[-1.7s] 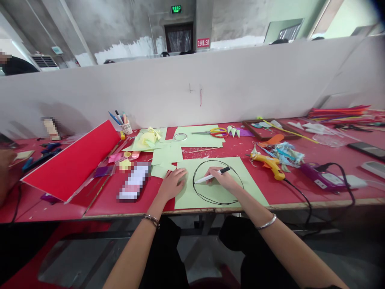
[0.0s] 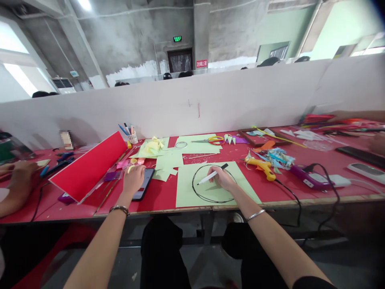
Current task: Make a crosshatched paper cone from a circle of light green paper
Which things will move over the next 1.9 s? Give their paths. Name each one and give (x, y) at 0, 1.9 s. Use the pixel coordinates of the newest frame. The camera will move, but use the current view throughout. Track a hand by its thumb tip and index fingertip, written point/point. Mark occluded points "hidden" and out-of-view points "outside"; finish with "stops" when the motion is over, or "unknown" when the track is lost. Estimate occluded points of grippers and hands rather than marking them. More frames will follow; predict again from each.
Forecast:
white marker with black cap: (213, 174) (245, 171)
left hand: (144, 169)/(147, 169) (180, 215)/(189, 208)
right hand: (211, 168)/(209, 176) (233, 176)/(226, 170)

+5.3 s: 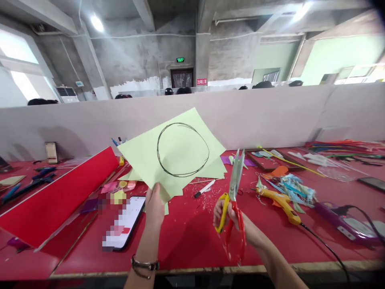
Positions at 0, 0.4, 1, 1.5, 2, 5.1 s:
light green paper sheet with a drawn circle: (182, 150) (187, 150) (186, 147) (198, 152) (200, 156) (199, 164)
scissors with red and yellow handles: (232, 202) (221, 207) (218, 211) (225, 212) (230, 211) (232, 205)
left hand: (159, 182)/(159, 178) (169, 186)/(166, 185) (169, 190)/(164, 189) (174, 195)/(171, 196) (182, 201)/(176, 213) (176, 202)/(177, 203)
right hand: (227, 210)/(221, 216) (216, 218)/(216, 224) (216, 220)/(215, 228) (223, 219)/(215, 226) (228, 217)/(219, 227) (233, 207)/(222, 213)

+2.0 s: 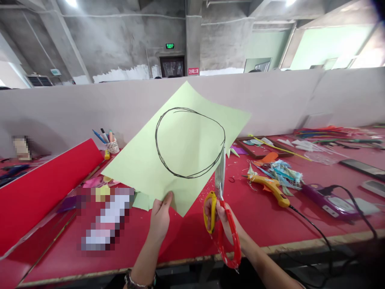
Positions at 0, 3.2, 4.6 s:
light green paper sheet with a drawn circle: (189, 143) (189, 152) (182, 154)
scissors with red and yellow handles: (220, 199) (224, 190) (224, 189)
left hand: (171, 192)/(164, 205) (163, 193)/(166, 194) (152, 194)/(150, 186)
right hand: (218, 206)/(209, 216) (224, 194)/(213, 201) (226, 195)/(216, 203)

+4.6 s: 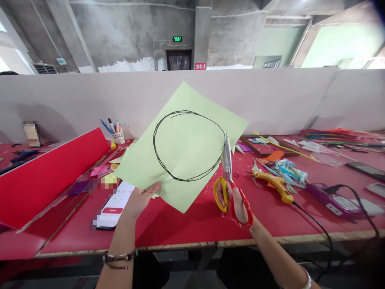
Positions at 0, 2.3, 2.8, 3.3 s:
light green paper sheet with a drawn circle: (189, 145) hidden (179, 153) (196, 159)
right hand: (232, 186)/(221, 194) (235, 185)/(229, 199) (237, 189)/(228, 198) (241, 181)/(229, 195)

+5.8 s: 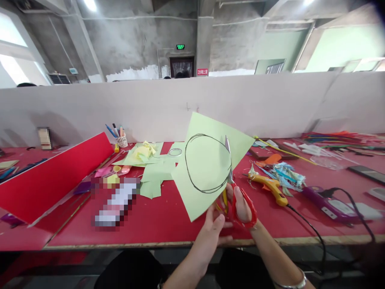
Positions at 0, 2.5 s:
light green paper sheet with a drawn circle: (208, 163) (175, 146)
scissors with red and yellow handles: (232, 185) (219, 185)
left hand: (221, 211)/(220, 203) (164, 175)/(170, 189)
right hand: (232, 185)/(217, 194) (222, 192)/(211, 196)

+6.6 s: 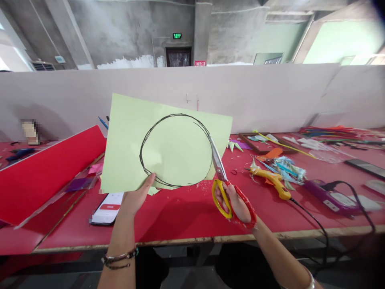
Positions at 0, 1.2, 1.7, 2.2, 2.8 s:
light green paper sheet with a drawn circle: (176, 150) (170, 156) (173, 161) (169, 162) (169, 163)
left hand: (152, 174)/(145, 172) (144, 175)/(141, 173) (145, 176)/(139, 174) (138, 172)/(135, 169) (142, 171)/(135, 166)
right hand: (227, 183)/(218, 195) (227, 186)/(221, 198) (230, 186)/(220, 196) (228, 187)/(225, 199) (228, 192)/(221, 198)

